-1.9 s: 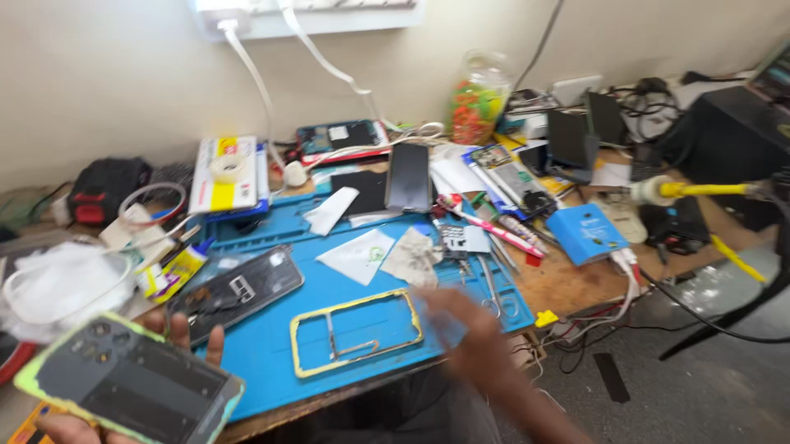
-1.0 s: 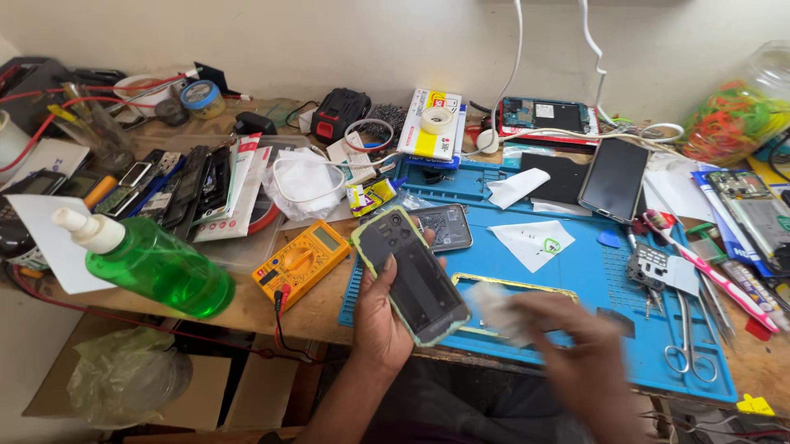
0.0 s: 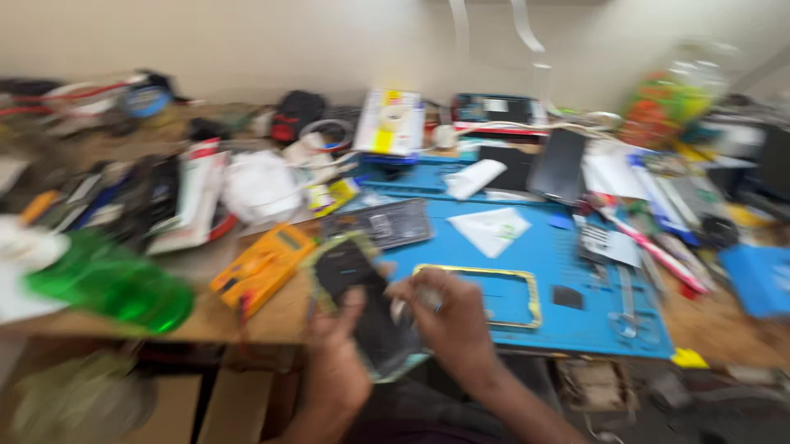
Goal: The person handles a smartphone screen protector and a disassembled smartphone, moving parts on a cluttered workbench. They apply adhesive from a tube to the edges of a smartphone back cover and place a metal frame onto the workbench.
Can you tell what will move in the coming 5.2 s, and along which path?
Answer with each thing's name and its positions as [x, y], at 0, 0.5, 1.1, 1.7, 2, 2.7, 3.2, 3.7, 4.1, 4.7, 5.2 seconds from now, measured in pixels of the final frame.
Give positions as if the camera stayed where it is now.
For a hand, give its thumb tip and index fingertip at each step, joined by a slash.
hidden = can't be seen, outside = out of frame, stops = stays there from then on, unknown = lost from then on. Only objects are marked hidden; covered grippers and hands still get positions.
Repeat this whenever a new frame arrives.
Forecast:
black phone back cover with green edges: [368, 308] [352, 288] [391, 312] [410, 304] [413, 302] [399, 296] [402, 295] [396, 298] [414, 302] [398, 303] [398, 303]
yellow-edged metal phone frame: [481, 296] [491, 293] [509, 270] stops
crumpled white wipe: [413, 302] [567, 321] [493, 309] [422, 317] [393, 313] [382, 327] [386, 326] [365, 317] [452, 331] [279, 267] [75, 227]
left hand: [354, 291]/[349, 274] [330, 276]/[325, 246] [360, 314]/[346, 265] [353, 329]/[360, 304] [330, 329]/[347, 289] [326, 327]/[343, 290] [326, 324]/[339, 287] [323, 330]/[331, 285] [334, 332]/[343, 290] [241, 303]/[251, 284] [163, 275]/[65, 245]
right hand: [402, 291]/[403, 292] [540, 330]/[536, 259] [519, 329]/[500, 304] [440, 395]/[425, 325] [433, 393]/[406, 319] [412, 384]/[380, 317] [429, 392]/[396, 330] [389, 394]/[361, 317] [481, 357]/[470, 334] [303, 267]/[296, 253] [92, 229]/[70, 217]

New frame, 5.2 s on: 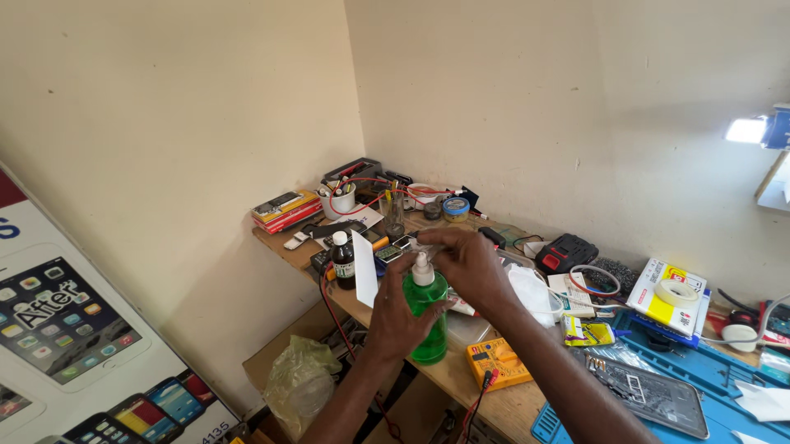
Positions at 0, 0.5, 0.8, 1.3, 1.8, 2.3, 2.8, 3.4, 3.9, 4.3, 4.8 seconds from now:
crumpled white wipe: [423, 247] [429, 253] [421, 256] [420, 248] [406, 241] hidden hidden [648, 437] outside [602, 405] [611, 412]
left hand: [451, 304]/[414, 255] [443, 302]/[412, 255] [442, 303]/[410, 256] [450, 297]/[413, 253] [432, 279]/[397, 251] [495, 325]/[466, 282] outside/[620, 422] outside outside outside outside
right hand: [435, 253]/[425, 239] [436, 246]/[425, 238] [429, 257]/[418, 247] [424, 252]/[419, 249] [411, 247]/[407, 235] [381, 280]/[383, 281] [672, 421]/[680, 378] outside/[655, 437] outside [607, 409]/[604, 403] outside/[606, 426]

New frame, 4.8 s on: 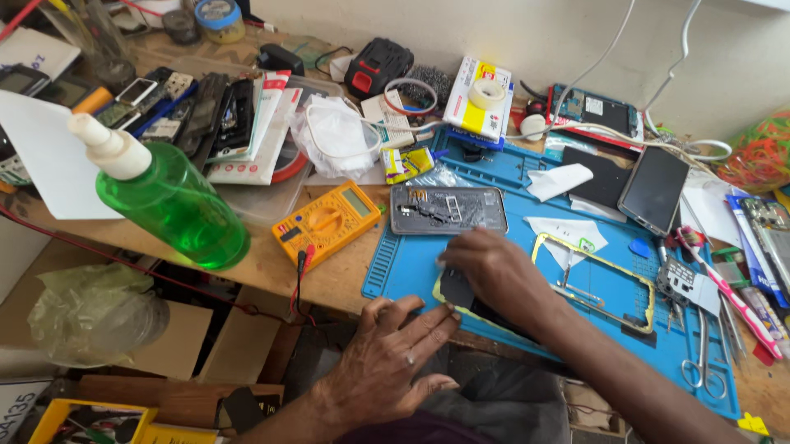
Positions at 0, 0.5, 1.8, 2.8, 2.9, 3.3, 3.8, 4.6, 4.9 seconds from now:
black phone back cover with green edges: [475, 303] [492, 282] [471, 294] [499, 296] [499, 296] [499, 296] [499, 296] [506, 311] [503, 308]
crumpled white wipe: [443, 261] [462, 285] hidden [440, 296] [440, 297] [439, 303] [500, 314] [601, 333] [535, 336]
left hand: [450, 387]/[453, 319] [406, 309]/[416, 270] [426, 325]/[439, 291] [410, 300]/[427, 270] [401, 294]/[422, 263] [352, 301]/[374, 260] [434, 296]/[441, 228] [481, 329]/[504, 290] [468, 330]/[494, 299]
right hand: [460, 288]/[439, 277] [476, 329]/[449, 292] [471, 286]/[448, 273] [459, 318]/[434, 304] [449, 329]/[422, 310] [451, 336]/[424, 309] [469, 328]/[456, 312] [607, 341]/[618, 328] [550, 345]/[545, 330]

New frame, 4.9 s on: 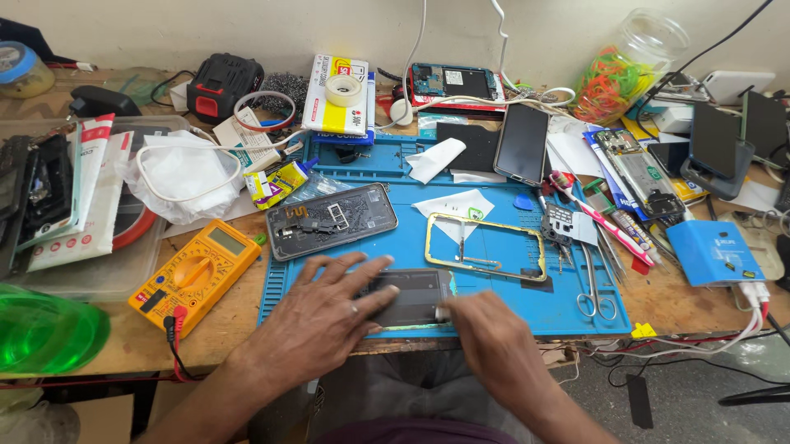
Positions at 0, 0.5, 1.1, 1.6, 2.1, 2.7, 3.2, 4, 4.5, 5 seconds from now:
yellow-edged metal phone frame: [485, 248] [485, 248] [485, 248] [485, 248] [485, 248] [485, 252] [473, 262] [474, 258] stops
crumpled white wipe: [443, 312] [451, 284] hidden hidden [598, 319] [599, 337] [525, 258] [526, 248] [531, 270] [530, 243]
left hand: [375, 329]/[393, 290] [373, 324]/[395, 293] [376, 327]/[395, 294] [365, 327]/[389, 297] [453, 303]/[477, 248] [488, 283]/[510, 230] [474, 293]/[490, 237] stops
right hand: [458, 317]/[449, 304] [465, 298]/[455, 295] [465, 285]/[451, 272] [472, 327]/[454, 310] [613, 320]/[620, 300] [609, 344]/[616, 324] [530, 259]/[528, 254] [530, 247]/[536, 250] [530, 268]/[535, 270] [526, 245]/[533, 246]

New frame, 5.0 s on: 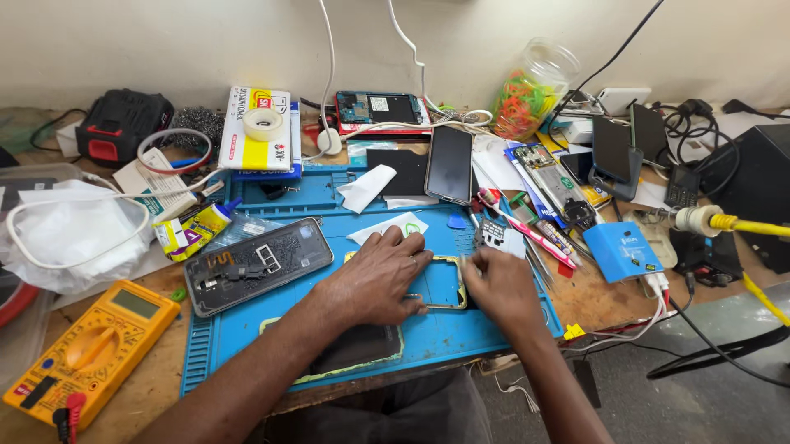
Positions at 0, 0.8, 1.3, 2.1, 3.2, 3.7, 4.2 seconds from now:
crumpled white wipe: [467, 261] [448, 252] [437, 252] [420, 251] [366, 240] [397, 251] hidden
left hand: [419, 316]/[427, 257] [423, 320]/[424, 229] [421, 327]/[419, 213] [359, 310]/[356, 224] [358, 310]/[348, 221] [327, 268]/[334, 213] [314, 258]/[332, 220]
right hand: [463, 264]/[470, 264] [450, 254]/[448, 248] [421, 259]/[411, 248] [420, 256]/[420, 247] [374, 248]/[379, 241] [404, 247]/[395, 237] [356, 279]/[341, 280]

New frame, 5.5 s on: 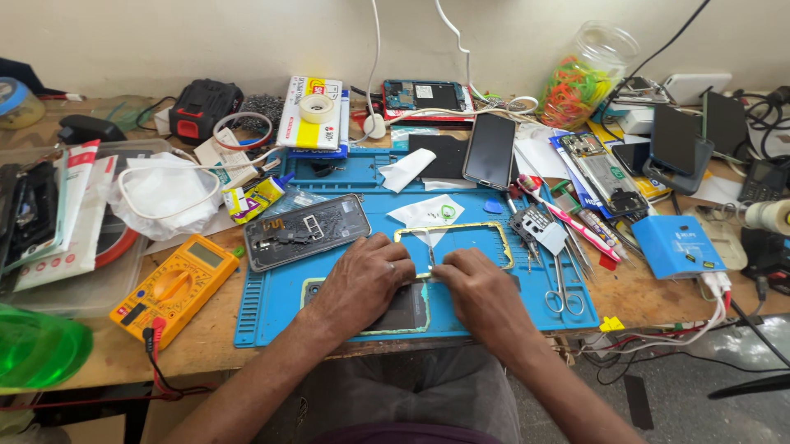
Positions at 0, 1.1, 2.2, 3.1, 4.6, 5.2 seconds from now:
crumpled white wipe: hidden hidden [493, 229] [500, 247] [540, 278] hidden
left hand: [406, 277]/[417, 273] [400, 280]/[402, 281] [434, 286]/[429, 228] [476, 294]/[467, 240] stops
right hand: [454, 283]/[438, 272] [518, 282]/[505, 270] [499, 230]/[502, 232] [504, 238]/[509, 241] [540, 281]/[537, 256] [492, 250]/[506, 251]

